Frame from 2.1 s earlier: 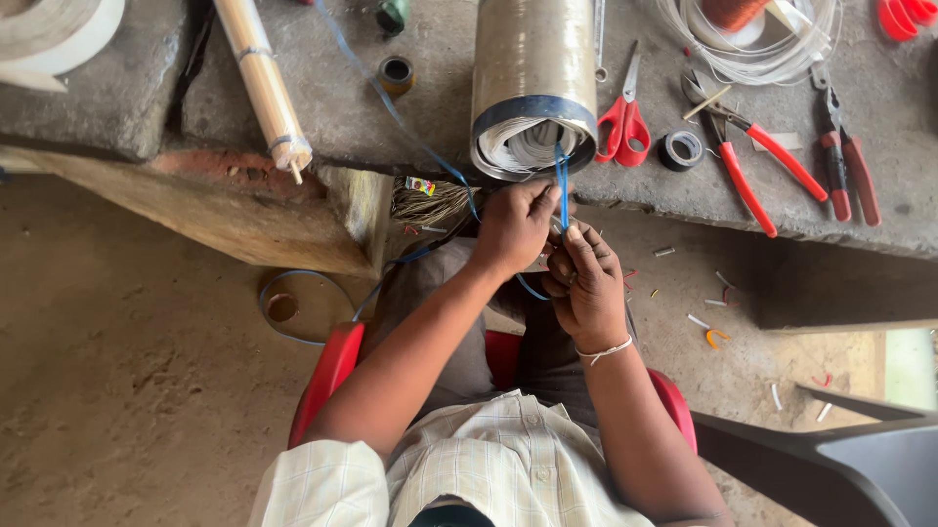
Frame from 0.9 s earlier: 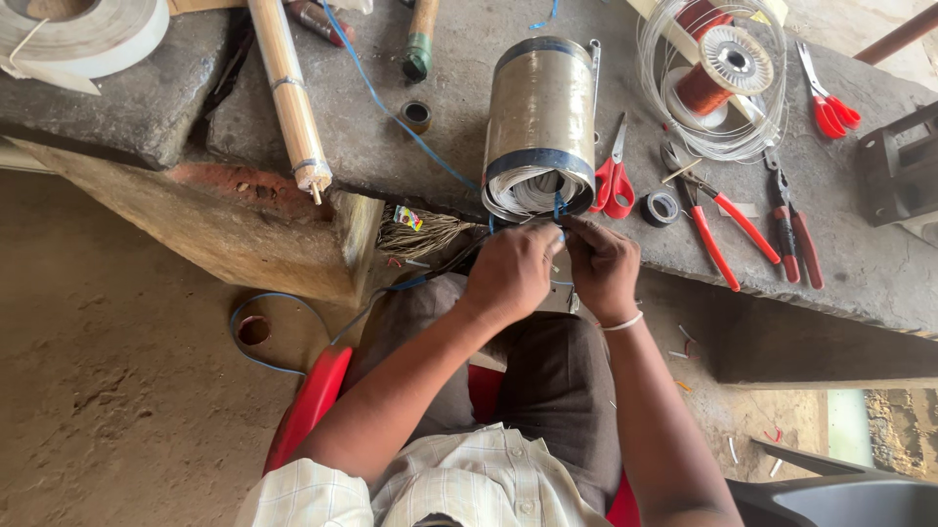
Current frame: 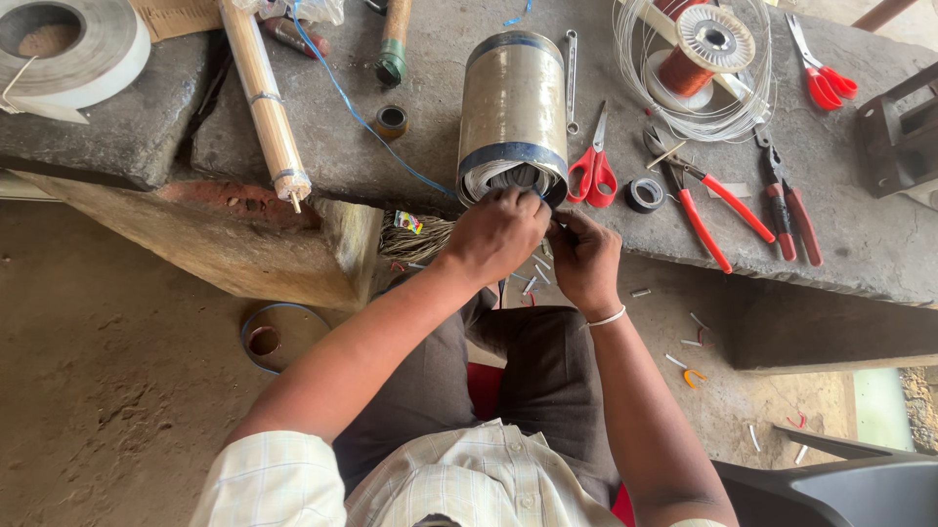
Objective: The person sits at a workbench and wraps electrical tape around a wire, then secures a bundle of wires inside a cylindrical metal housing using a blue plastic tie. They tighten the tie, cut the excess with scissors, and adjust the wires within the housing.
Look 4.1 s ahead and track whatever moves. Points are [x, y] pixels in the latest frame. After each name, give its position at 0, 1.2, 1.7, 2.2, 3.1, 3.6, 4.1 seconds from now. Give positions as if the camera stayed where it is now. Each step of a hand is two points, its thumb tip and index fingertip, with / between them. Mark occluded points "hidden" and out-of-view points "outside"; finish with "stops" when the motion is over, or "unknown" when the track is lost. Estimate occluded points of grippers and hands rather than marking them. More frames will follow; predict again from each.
blue plastic tie strip: [548, 214] [541, 209] [546, 188] [549, 196] [489, 272] [516, 262] [527, 219]
left hand: [535, 220]/[530, 219] [516, 222]/[514, 219] [529, 214]/[532, 216] [512, 227]/[513, 217] [529, 225]/[567, 197] [531, 217]/[555, 185] [507, 235]/[516, 209]
right hand: [550, 225]/[552, 217] [561, 223]/[569, 230] [569, 201]/[570, 217] [576, 191]/[580, 207] [545, 220]/[537, 227] [535, 229]/[529, 221] [528, 229]/[531, 221]

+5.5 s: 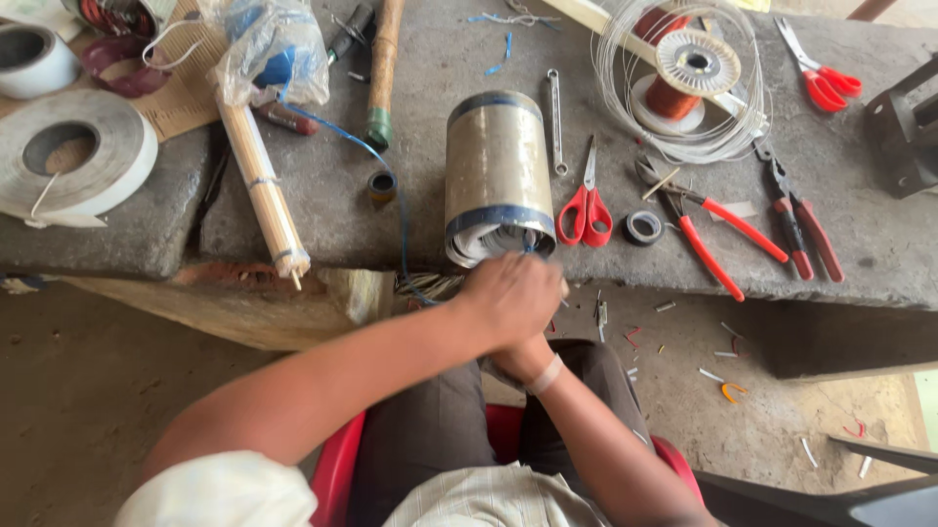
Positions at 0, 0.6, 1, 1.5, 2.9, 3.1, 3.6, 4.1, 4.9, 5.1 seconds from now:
red-handled scissors: [586, 199] [586, 199] [586, 199] [586, 199] [595, 191] [635, 238] [610, 367] [603, 410] [565, 336] [567, 331]
blue plastic tie strip: [528, 252] [542, 239] [530, 239] [523, 254] [523, 248] [535, 247] [519, 258] [531, 253] [534, 245] [534, 246]
left hand: [554, 285]/[541, 284] [494, 293]/[484, 278] [505, 293]/[515, 276] [504, 303]/[516, 293] [508, 268]/[520, 237] [536, 266]/[530, 237] [532, 252]/[526, 249] [531, 256]/[528, 249] [530, 246]/[522, 250] [530, 248]/[523, 255]
right hand: [468, 318]/[469, 292] [548, 242]/[560, 227] [531, 237]/[563, 229] [529, 267]/[533, 269] [582, 202]/[605, 167] [629, 246]/[640, 224] [622, 391]/[607, 384] [632, 435]/[598, 415] [588, 371]/[562, 352] [586, 365]/[561, 345]

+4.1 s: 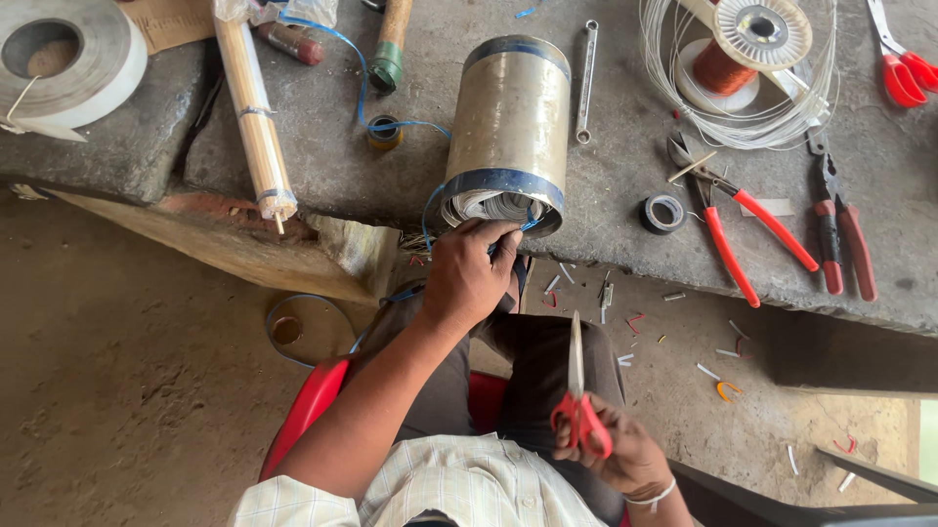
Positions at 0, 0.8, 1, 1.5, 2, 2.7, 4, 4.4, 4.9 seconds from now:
red-handled scissors: [577, 398] [553, 318] [555, 313] [538, 278] [588, 339] [620, 172] stops
blue plastic tie strip: [519, 230] [524, 222] [524, 223] [526, 222] [478, 268] [404, 323] [460, 356] [470, 347] [469, 343]
left hand: [518, 234]/[516, 225] [519, 222]/[511, 225] [519, 225]/[511, 231] [517, 224]/[513, 230] [491, 279]/[483, 260] [450, 319]/[467, 305] [472, 246]/[465, 230] [466, 264]/[460, 236] [469, 253]/[469, 239]
right hand: [599, 431]/[569, 405] [566, 360]/[545, 335] [565, 354]/[544, 329] [542, 314]/[526, 295] [605, 377]/[587, 346] [518, 335]/[517, 270] [515, 367]/[509, 370] [507, 369]/[517, 364] [504, 368]/[512, 364]

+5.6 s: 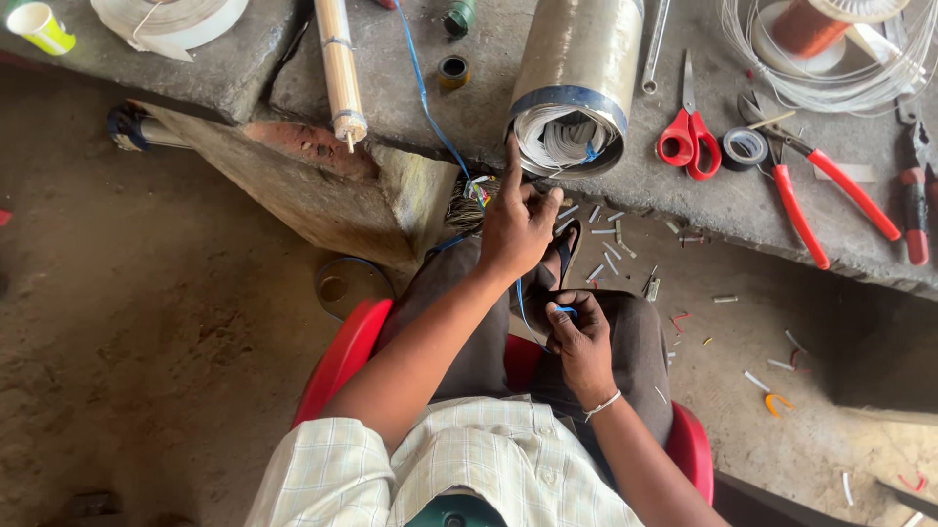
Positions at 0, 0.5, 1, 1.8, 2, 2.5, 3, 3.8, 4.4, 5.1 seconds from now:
blue plastic tie strip: [520, 300] [519, 293] [503, 313] [479, 245] [481, 250] [503, 220] [509, 193] [411, 97] stops
blue-sheathed cable with black wire ends: [454, 242] [454, 242] [484, 209] [446, 185] [447, 196] [413, 208] [418, 176] [453, 239] [454, 191] [482, 157]
left hand: [556, 194]/[506, 137] [538, 155]/[522, 115] [474, 222]/[466, 184] [455, 198]/[454, 187] [459, 211]/[460, 203] [468, 197]/[476, 162] [481, 153]/[468, 122] [480, 197]/[495, 194] [503, 157]/[488, 136] [510, 126]/[537, 44]
right hand: [552, 306]/[558, 304] [546, 309]/[549, 308] [553, 308]/[548, 303] [535, 193]/[527, 165] [527, 196]/[520, 154] [531, 197]/[525, 161] [528, 183]/[533, 160] [340, 382]/[323, 347] [434, 275]/[423, 241] [508, 157]/[490, 150]

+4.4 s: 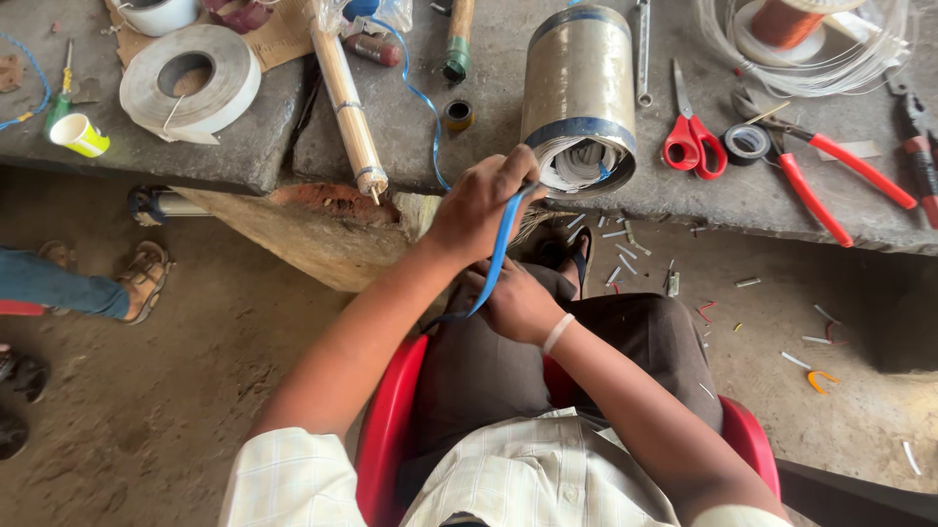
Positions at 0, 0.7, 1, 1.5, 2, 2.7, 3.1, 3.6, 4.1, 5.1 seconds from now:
blue plastic tie strip: [437, 146] [437, 146] [437, 146] [462, 197] [556, 224] [620, 335] [562, 303] [548, 299] [527, 231] [521, 227]
blue-sheathed cable with black wire ends: [506, 228] [528, 194] [460, 205] [484, 276] [471, 277] [471, 277] [471, 277] [471, 277] [471, 277] [457, 264]
left hand: [543, 189]/[527, 172] [545, 159]/[566, 86] [523, 195]/[505, 150] [494, 236]/[504, 240] [545, 302]/[573, 270] [571, 327]/[582, 302] [574, 287]/[573, 262] [558, 263]/[569, 254] [526, 241]/[521, 236] [533, 195]/[524, 182]
right hand: [482, 305]/[468, 275] [529, 182]/[510, 177] [500, 190]/[479, 189] [511, 198]/[483, 203] [578, 255]/[561, 252] [701, 255]/[722, 233] [602, 286]/[596, 278] [590, 264]/[583, 252] [582, 162]/[589, 159] [579, 161]/[579, 156]

